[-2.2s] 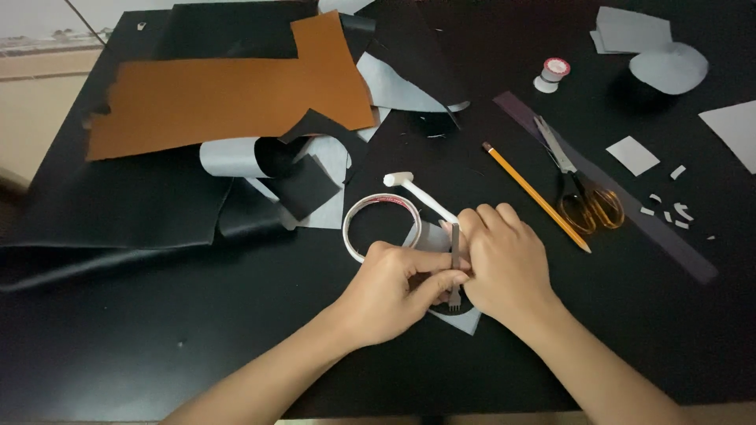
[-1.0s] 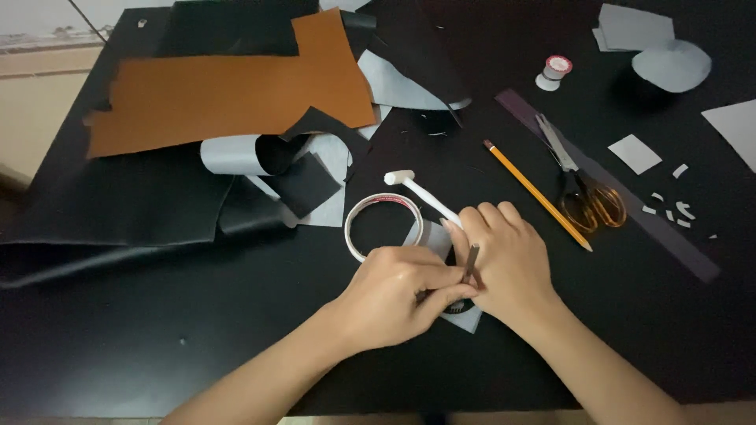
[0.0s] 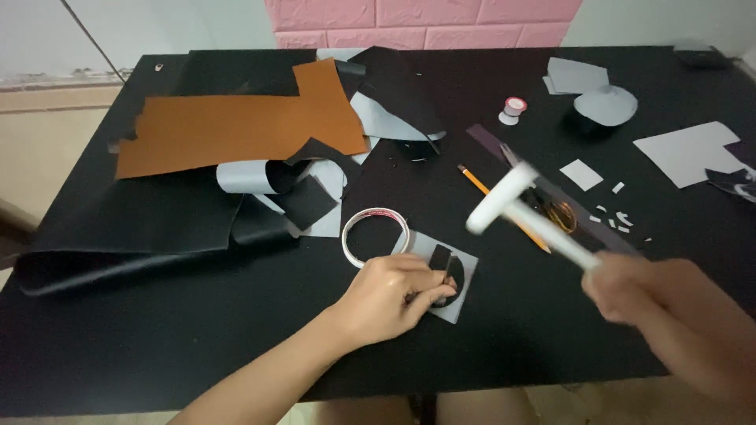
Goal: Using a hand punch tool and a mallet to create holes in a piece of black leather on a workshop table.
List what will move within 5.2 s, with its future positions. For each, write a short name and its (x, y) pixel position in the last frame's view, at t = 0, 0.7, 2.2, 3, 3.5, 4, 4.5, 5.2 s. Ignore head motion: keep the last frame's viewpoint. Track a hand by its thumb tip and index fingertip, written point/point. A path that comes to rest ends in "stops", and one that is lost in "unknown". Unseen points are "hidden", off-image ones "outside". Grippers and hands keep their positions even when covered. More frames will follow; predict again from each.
white mallet: (546, 231) (538, 231) (447, 219) (412, 228) stops
metal pronged hand punch: (446, 277) (447, 280) (429, 289) (410, 248) (435, 268) (440, 265) (440, 265) (436, 261)
black semicircular leather piece: (451, 276) (451, 276) (451, 276) (438, 275) (437, 286) stops
gray rectangular backing pad: (433, 273) (433, 273) (433, 273) (415, 274) (421, 270) stops
left hand: (452, 293)/(455, 292) (451, 294)/(452, 294) (446, 301)/(450, 301) (418, 242)/(426, 233) (437, 269)/(441, 254) (445, 270)/(449, 252) (446, 269)/(452, 254) (444, 262)/(446, 248)
right hand: (608, 293)/(590, 292) (586, 291)/(586, 285) (468, 249)/(474, 262) (443, 246)/(444, 248) (445, 251)/(450, 252) (450, 258)/(448, 252) (451, 259)/(446, 250) (453, 254)/(449, 250)

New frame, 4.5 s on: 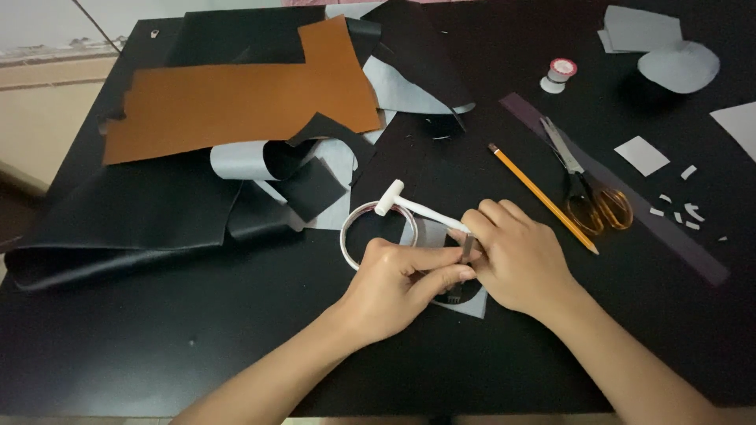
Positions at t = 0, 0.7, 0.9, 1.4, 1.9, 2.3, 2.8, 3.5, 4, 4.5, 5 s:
metal pronged hand punch: (462, 267) (457, 262) (458, 265) (465, 268) (475, 279) (464, 270) (453, 258) (456, 262) (470, 272) (476, 286) (448, 278)
black semicircular leather piece: (461, 289) (463, 286) (464, 287) (461, 290) (459, 279) (461, 290) (462, 281) (464, 283) (460, 273) (458, 260) (462, 273)
left hand: (469, 273)/(477, 254) (467, 265)/(469, 247) (466, 269)/(468, 251) (472, 273)/(479, 258) (480, 285)/(490, 271) (470, 273)/(478, 262) (462, 259)/(460, 263) (464, 261)/(466, 265) (476, 281)/(479, 267) (476, 288)/(486, 274) (461, 284)/(465, 277)
right hand: (475, 254)/(470, 242) (478, 247)/(473, 243) (477, 249)/(472, 243) (477, 255)/(475, 244) (474, 267)/(476, 245) (481, 256)/(471, 241) (472, 238)/(472, 237) (470, 238)/(474, 239) (476, 254)/(470, 238) (484, 269)/(478, 243) (459, 230)/(473, 242)

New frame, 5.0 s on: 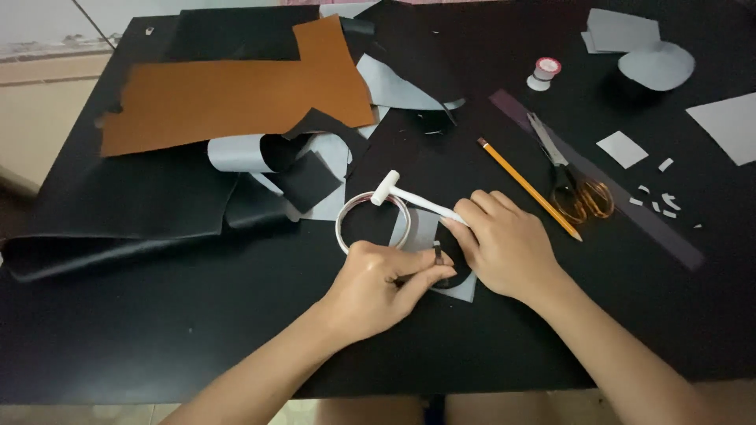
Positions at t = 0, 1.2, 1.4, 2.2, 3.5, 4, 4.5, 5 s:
white mallet: (426, 204) (504, 254) (498, 256) (562, 212) (515, 255) (539, 220) (448, 180) (440, 187)
metal pronged hand punch: (439, 263) (449, 265) (449, 270) (450, 267) (455, 266) (453, 265) (458, 281) (449, 249)
black semicircular leather piece: (452, 257) (468, 275) (468, 275) (468, 275) (468, 275) (468, 275) (457, 255) (460, 277)
left hand: (452, 268)/(456, 262) (457, 280)/(462, 272) (459, 283)/(459, 273) (461, 284)/(455, 287) (464, 283)/(460, 284) (462, 284)/(460, 285) (471, 292)/(477, 284) (459, 249)/(463, 260)
right hand: (450, 221)/(463, 232) (540, 301)/(570, 312) (538, 301)/(569, 303) (581, 270)/(611, 275) (560, 290)/(592, 342) (597, 274)/(569, 292) (459, 207)/(476, 213) (456, 213)/(473, 220)

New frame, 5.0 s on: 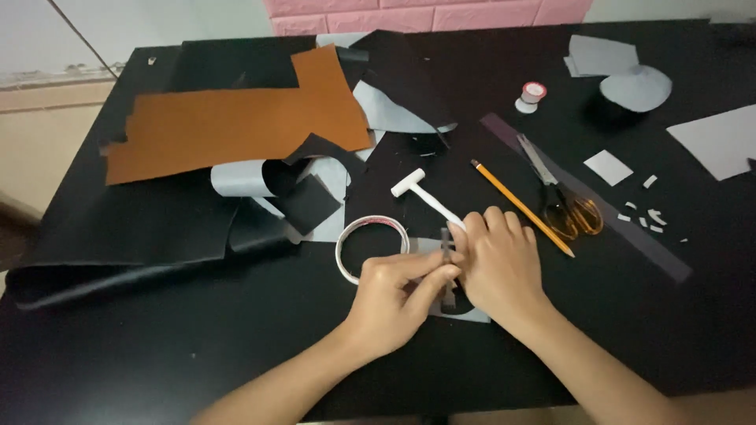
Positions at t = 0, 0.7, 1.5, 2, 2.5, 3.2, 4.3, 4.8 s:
white mallet: (436, 205) (436, 204) (440, 201) (554, 201) (533, 263) (559, 248) (425, 207) (422, 205)
metal pronged hand punch: (446, 268) (461, 276) (462, 279) (462, 281) (466, 284) (465, 286) (425, 255) (449, 281)
black semicircular leather piece: (458, 295) (456, 294) (456, 280) (471, 281) (471, 281) (471, 281) (451, 296) (456, 299)
left hand: (456, 268)/(460, 278) (466, 280)/(473, 268) (465, 289)/(471, 285) (470, 295)/(477, 292) (473, 302)/(480, 296) (470, 301)/(475, 296) (441, 255)/(445, 268) (451, 285)/(462, 275)
right hand: (452, 231)/(468, 237) (447, 234)/(473, 243) (450, 227)/(472, 237) (594, 249)/(583, 276) (589, 307)/(617, 341) (616, 298)/(625, 344) (442, 233)/(462, 247) (441, 234)/(461, 244)

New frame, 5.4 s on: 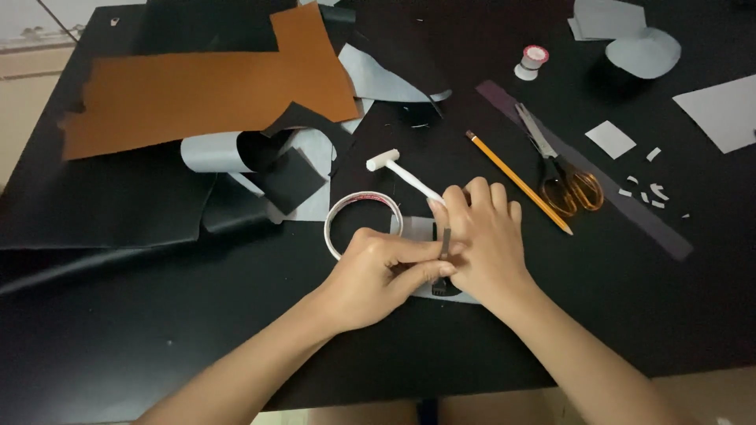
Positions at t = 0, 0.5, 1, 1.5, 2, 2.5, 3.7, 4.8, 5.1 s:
white mallet: (412, 181) (412, 180) (412, 179) (412, 179) (414, 179) (413, 178) (414, 177) (553, 209) (535, 226)
black semicircular leather piece: (446, 281) (446, 282) (448, 283) (447, 282) (447, 282) (447, 281) (445, 283) (462, 268) (462, 268)
left hand: (445, 267)/(454, 259) (448, 264)/(454, 258) (449, 264)/(456, 258) (459, 262)/(461, 264) (454, 259)/(455, 263) (456, 252)/(450, 265) (462, 264)/(464, 267) (458, 289)/(464, 276) (459, 289)/(462, 274)
right hand: (429, 208)/(451, 221) (430, 205)/(449, 218) (430, 207)/(450, 220) (427, 205)/(450, 216) (426, 214)/(452, 215) (428, 208)/(452, 217) (428, 206)/(453, 215) (615, 288)/(633, 300) (611, 286)/(577, 290)

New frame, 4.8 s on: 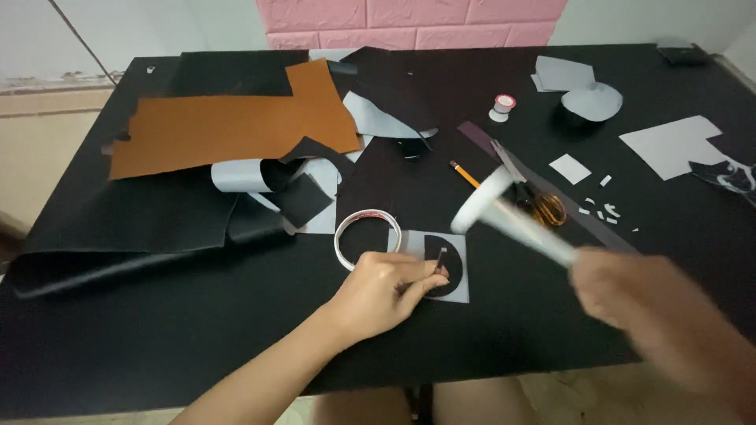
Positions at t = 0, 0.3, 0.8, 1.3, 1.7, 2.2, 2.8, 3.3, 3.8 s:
white mallet: (529, 231) (512, 243) (508, 202) (470, 196) stops
metal pronged hand punch: (438, 268) (439, 271) (432, 265) (420, 267) (410, 261) (353, 168) (380, 175) (454, 205) (467, 199)
left hand: (445, 287)/(450, 277) (446, 286)/(448, 275) (443, 277)/(445, 282) (432, 274)/(423, 292) (417, 267)/(423, 274) (363, 165)/(355, 191) (391, 177)/(383, 170) (456, 194)/(451, 190) (434, 210)/(425, 163)
right hand: (583, 296)/(600, 307) (573, 286)/(548, 293) (541, 230)/(545, 256) (470, 211)/(490, 204) (434, 257)/(422, 232) (437, 244)/(429, 219) (488, 209)/(485, 190) (466, 220)/(464, 207) (483, 219)/(486, 216)

